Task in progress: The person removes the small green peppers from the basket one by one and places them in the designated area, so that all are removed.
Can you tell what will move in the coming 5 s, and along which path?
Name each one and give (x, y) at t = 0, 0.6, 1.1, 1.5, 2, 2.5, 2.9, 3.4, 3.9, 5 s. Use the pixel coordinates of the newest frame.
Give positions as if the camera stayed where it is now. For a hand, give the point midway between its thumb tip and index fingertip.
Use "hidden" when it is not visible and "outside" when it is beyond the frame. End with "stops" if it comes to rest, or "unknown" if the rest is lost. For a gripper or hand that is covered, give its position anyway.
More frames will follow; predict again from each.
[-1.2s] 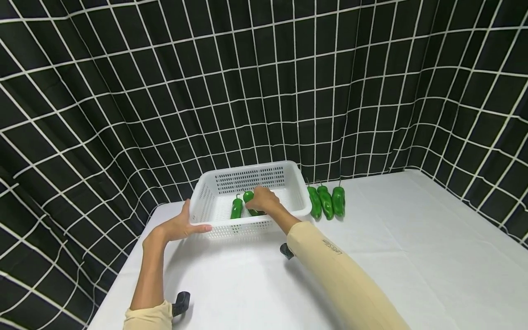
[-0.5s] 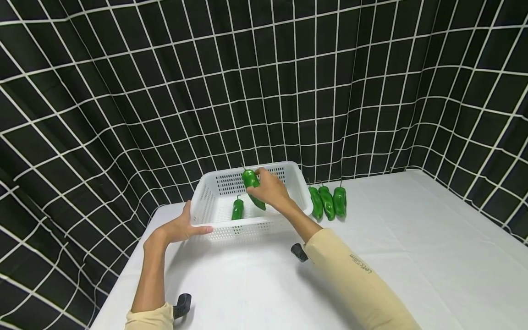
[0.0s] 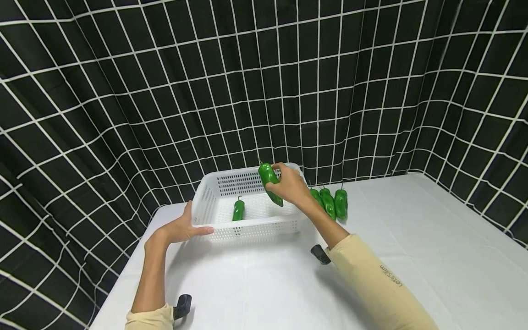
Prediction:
green pepper: (271, 183) (293, 180) (322, 179) (348, 185) (359, 201) (356, 206) stops
right hand: (276, 176) (300, 173) (330, 170) (356, 177) (368, 193) (365, 197) (363, 196) (365, 193) (361, 186) (292, 182)

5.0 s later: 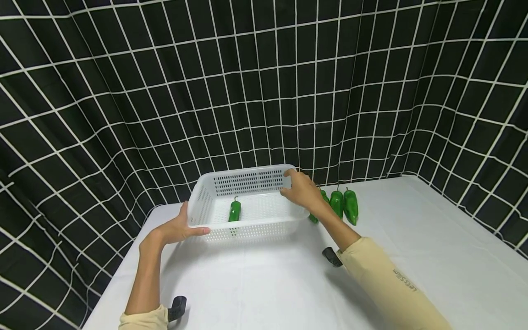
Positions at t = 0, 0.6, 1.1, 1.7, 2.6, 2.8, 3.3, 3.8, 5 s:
green pepper: (234, 214) (234, 214) (233, 213) (238, 210) (244, 206) (243, 204) (250, 189) (266, 185) (356, 184)
right hand: (289, 183) (254, 196) (239, 211) (240, 217) (243, 202) (243, 199) (251, 186) (267, 182) (360, 175)

